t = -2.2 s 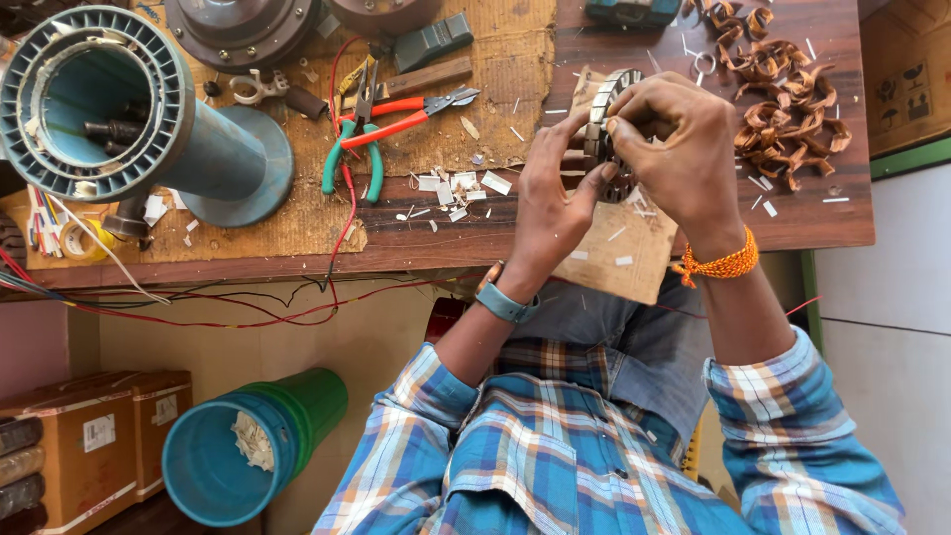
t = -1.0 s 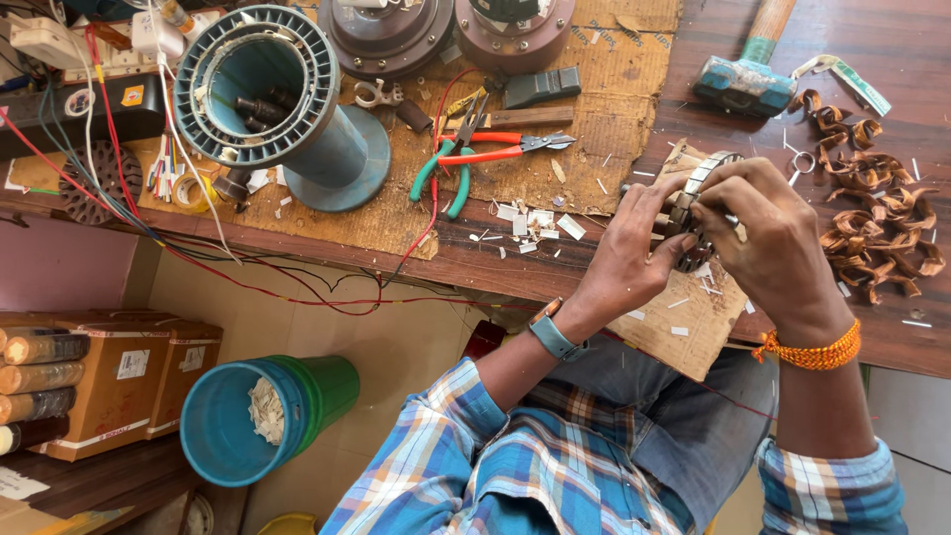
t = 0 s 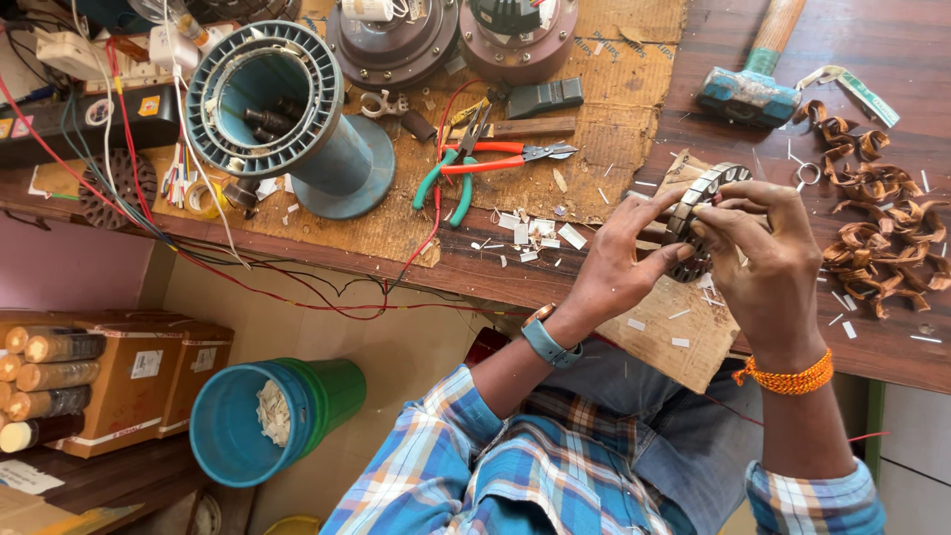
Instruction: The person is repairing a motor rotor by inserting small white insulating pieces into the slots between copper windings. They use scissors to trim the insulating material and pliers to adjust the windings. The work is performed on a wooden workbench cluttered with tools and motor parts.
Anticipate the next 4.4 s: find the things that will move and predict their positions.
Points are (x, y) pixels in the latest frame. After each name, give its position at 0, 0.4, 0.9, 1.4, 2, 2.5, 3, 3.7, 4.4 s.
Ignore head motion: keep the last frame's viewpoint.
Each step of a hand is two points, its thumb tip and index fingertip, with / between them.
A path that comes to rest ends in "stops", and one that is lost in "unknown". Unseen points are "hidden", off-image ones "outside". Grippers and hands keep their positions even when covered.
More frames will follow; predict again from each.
round motor rotor with copper windings and shaft: (707, 217) (707, 220) (702, 220) (705, 221) (705, 223) (710, 225) (710, 225) (732, 274) (721, 304)
left hand: (684, 251)/(687, 187) (683, 253)/(680, 202) (687, 255)/(676, 195) (683, 257)/(677, 196) (679, 261)/(678, 203) (690, 263)/(680, 204) (687, 263)/(681, 202) (684, 294)/(730, 249) (702, 327)/(699, 307)
right hand: (695, 220)/(701, 205) (703, 224)/(702, 217) (697, 228)/(700, 211) (701, 223)/(709, 213) (698, 232)/(697, 219) (710, 225)/(717, 218) (698, 225)/(709, 223) (728, 276)/(761, 247) (722, 327)/(754, 305)

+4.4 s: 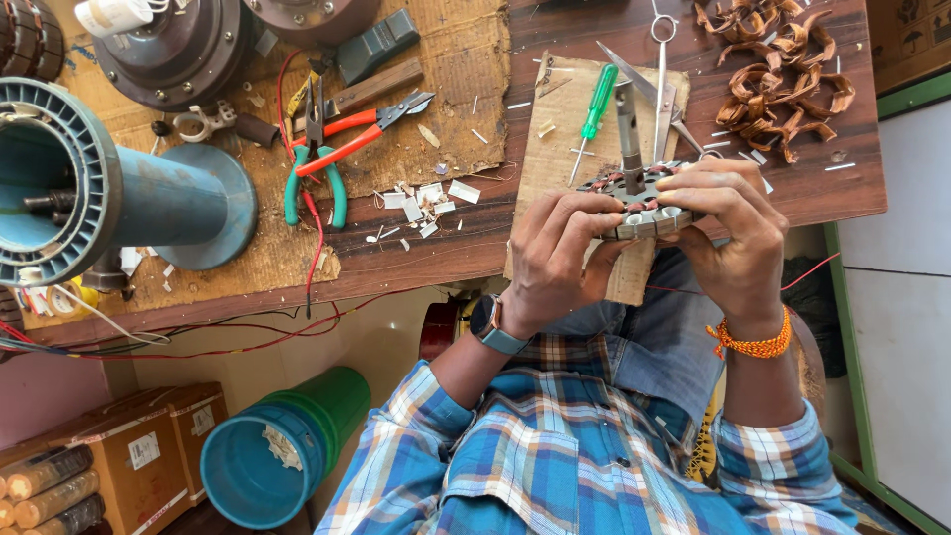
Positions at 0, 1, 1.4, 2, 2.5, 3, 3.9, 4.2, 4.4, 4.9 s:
round motor rotor with copper windings and shaft: (636, 205) (628, 208) (638, 204) (624, 192) (592, 138) (585, 129) (590, 97) (585, 99) (589, 93) (587, 102)
left hand: (627, 234)/(613, 218) (612, 227)/(611, 196) (618, 243)/(623, 199) (596, 218)/(606, 179) (567, 160)/(552, 125) (554, 152)/(541, 123) (594, 113)/(565, 75) (598, 129)/(545, 68) (434, 171)/(414, 151) (428, 197)/(410, 187)
right hand: (645, 227)/(668, 194) (627, 215)/(644, 191) (640, 216)/(657, 191) (623, 198)/(636, 170) (605, 132)/(614, 72) (630, 203)/(651, 134) (634, 95)/(599, 83) (638, 90)/(607, 75) (637, 105)/(599, 57) (657, 101)/(619, 58)

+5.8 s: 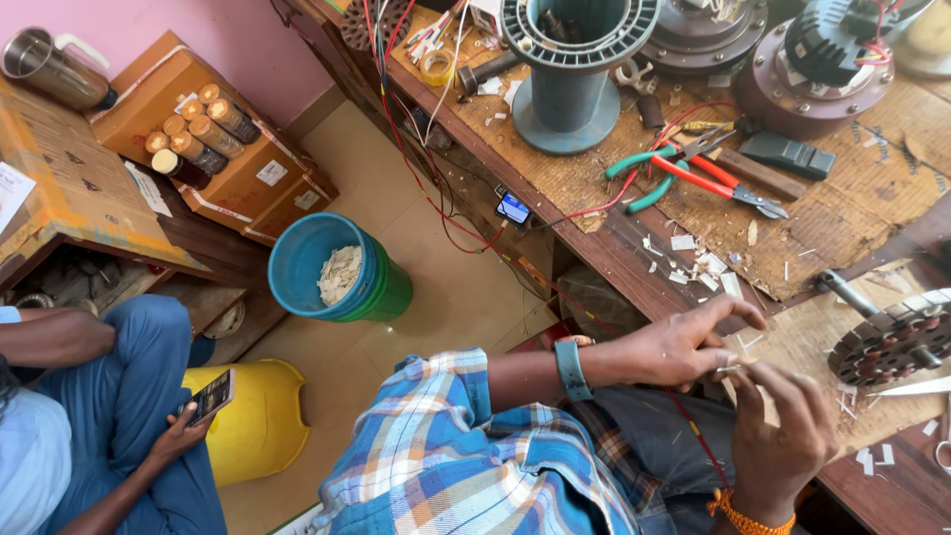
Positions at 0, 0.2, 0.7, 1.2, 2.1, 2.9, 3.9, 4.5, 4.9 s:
steel scissors: (933, 389) (933, 389) (933, 389) (933, 389) (933, 389) (933, 389) (933, 389) (910, 380) outside
small white insulating piece: (728, 367) (738, 376) (760, 455) (707, 421) (877, 337) (816, 406) (730, 483) (693, 390) (736, 390)
left hand: (729, 361)/(756, 321) (726, 374)/(748, 362) (712, 458)/(755, 454) (713, 419)/(683, 403) (840, 355)/(860, 308) (808, 405)/(842, 387) (733, 499)/(741, 485) (707, 404)/(712, 396) (735, 390)/(744, 392)
right hand: (739, 370)/(753, 366) (751, 385)/(765, 384) (742, 463)/(755, 455) (689, 429)/(711, 427) (883, 336)/(890, 332) (853, 408)/(813, 400) (718, 476)/(737, 490) (880, 402)/(938, 379) (940, 504)/outside

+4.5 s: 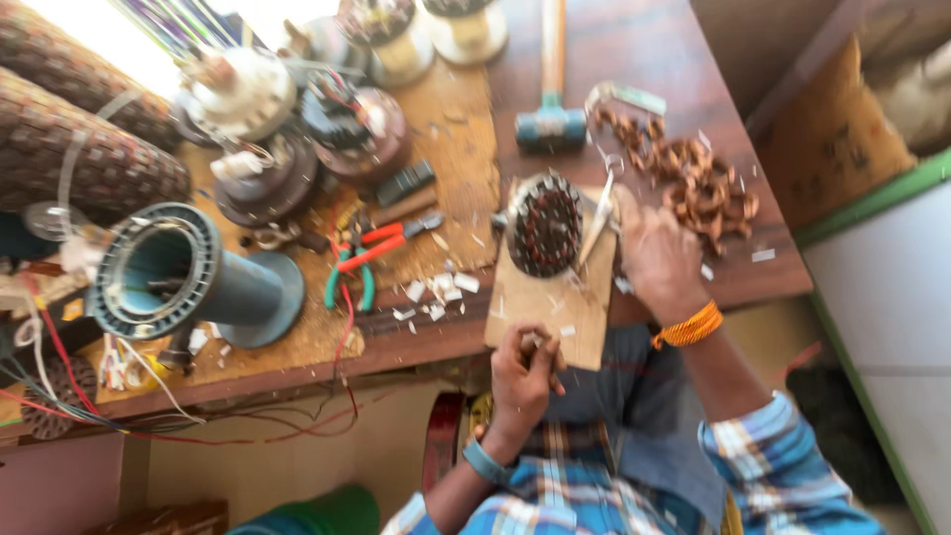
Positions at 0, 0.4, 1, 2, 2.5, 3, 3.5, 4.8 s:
steel scissors: (603, 211) (682, 224) (577, 354) (637, 392) (611, 389) (605, 390) (652, 372) (736, 387)
small white insulating piece: (544, 343) (560, 314) (558, 272) (615, 328) (600, 333) (590, 336) (586, 321) (657, 382)
left hand: (559, 341)/(556, 333) (558, 316)/(566, 309) (544, 269)/(549, 268) (611, 325)/(609, 317) (596, 338)/(609, 328) (587, 339)/(595, 336) (577, 322)/(582, 317) (659, 383)/(653, 380)
right hand: (622, 226)/(622, 187) (689, 250)/(696, 214) (592, 357)/(597, 342) (612, 440)/(597, 397) (603, 451)/(574, 404) (603, 464)/(583, 426) (626, 431)/(602, 387) (664, 389)/(673, 373)

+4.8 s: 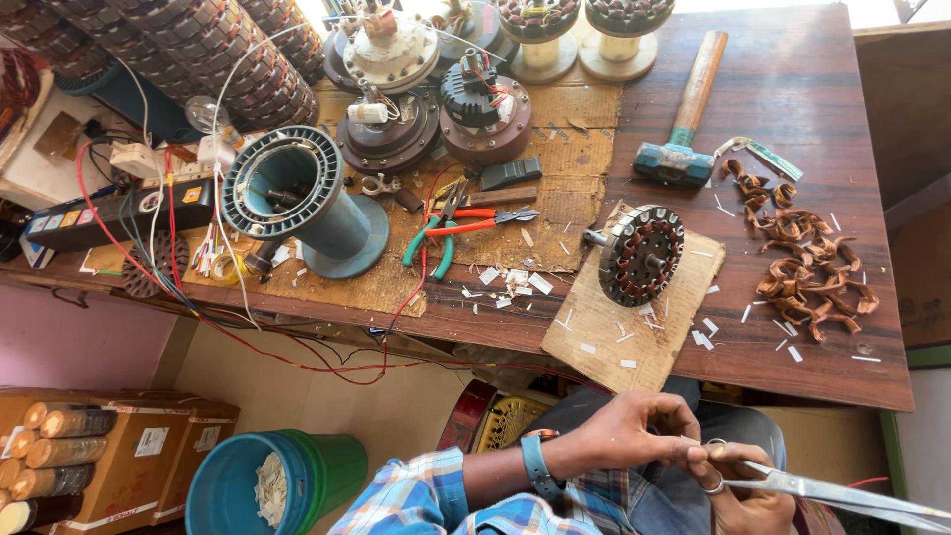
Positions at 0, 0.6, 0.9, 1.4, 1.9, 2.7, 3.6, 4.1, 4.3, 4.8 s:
steel scissors: (788, 483) (786, 465) (743, 429) (658, 438) (647, 429) (630, 412) (758, 403) (719, 298) stops
small white insulating piece: (695, 449) (707, 449) (677, 395) (660, 380) (639, 380) (620, 366) (618, 373) (643, 401) (671, 409) (656, 422)
left hand: (698, 451)/(692, 445) (688, 450)/(697, 445) (678, 395)/(680, 381) (662, 382)/(660, 369) (636, 376)/(648, 376) (622, 364)/(628, 362) (607, 372)/(620, 355) (630, 400)/(636, 381) (656, 407)/(666, 390) (640, 418)/(646, 412)
right hand: (695, 460)/(711, 447) (691, 441)/(711, 432) (668, 445)/(674, 420) (629, 519)/(605, 462) (608, 529)/(585, 475) (601, 506)/(585, 467) (743, 451)/(774, 413) (658, 425)/(665, 393) (667, 416)/(677, 408) (661, 433)/(664, 423)

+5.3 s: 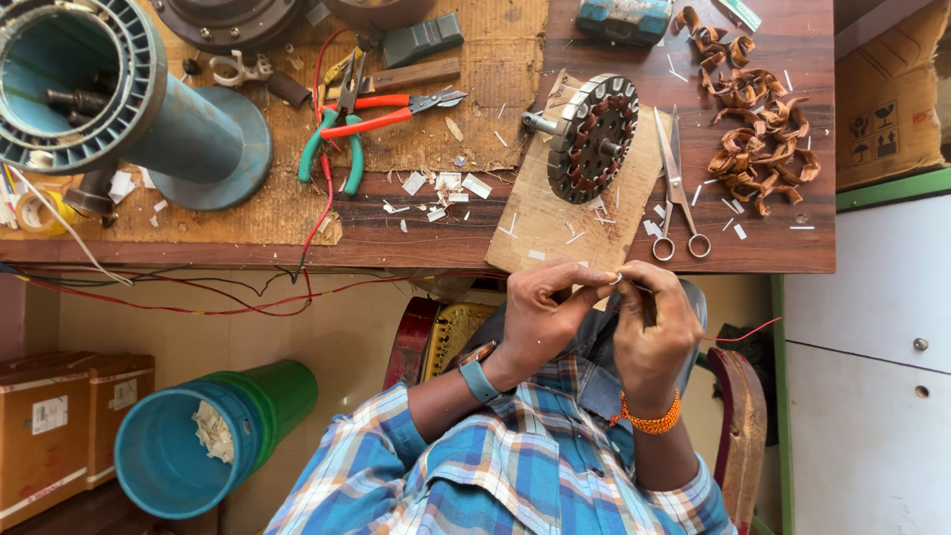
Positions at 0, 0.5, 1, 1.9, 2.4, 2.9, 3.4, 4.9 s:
small white insulating piece: (617, 278) (602, 291) (606, 313) (590, 143) hidden hidden hidden hidden
left hand: (603, 285)/(610, 275) (596, 296)/(596, 290) (596, 328)/(588, 314) (597, 166)/(571, 109) (586, 165)/(578, 104) (587, 171)/(578, 103) (597, 127)/(580, 113) (578, 146)/(597, 113)
right hand: (626, 278)/(631, 269) (609, 291)/(617, 284) (611, 312)/(607, 302) (601, 139)/(601, 134) (593, 136)/(597, 136) (589, 137)/(598, 133) (650, 184)/(644, 171) (608, 170)/(629, 99)

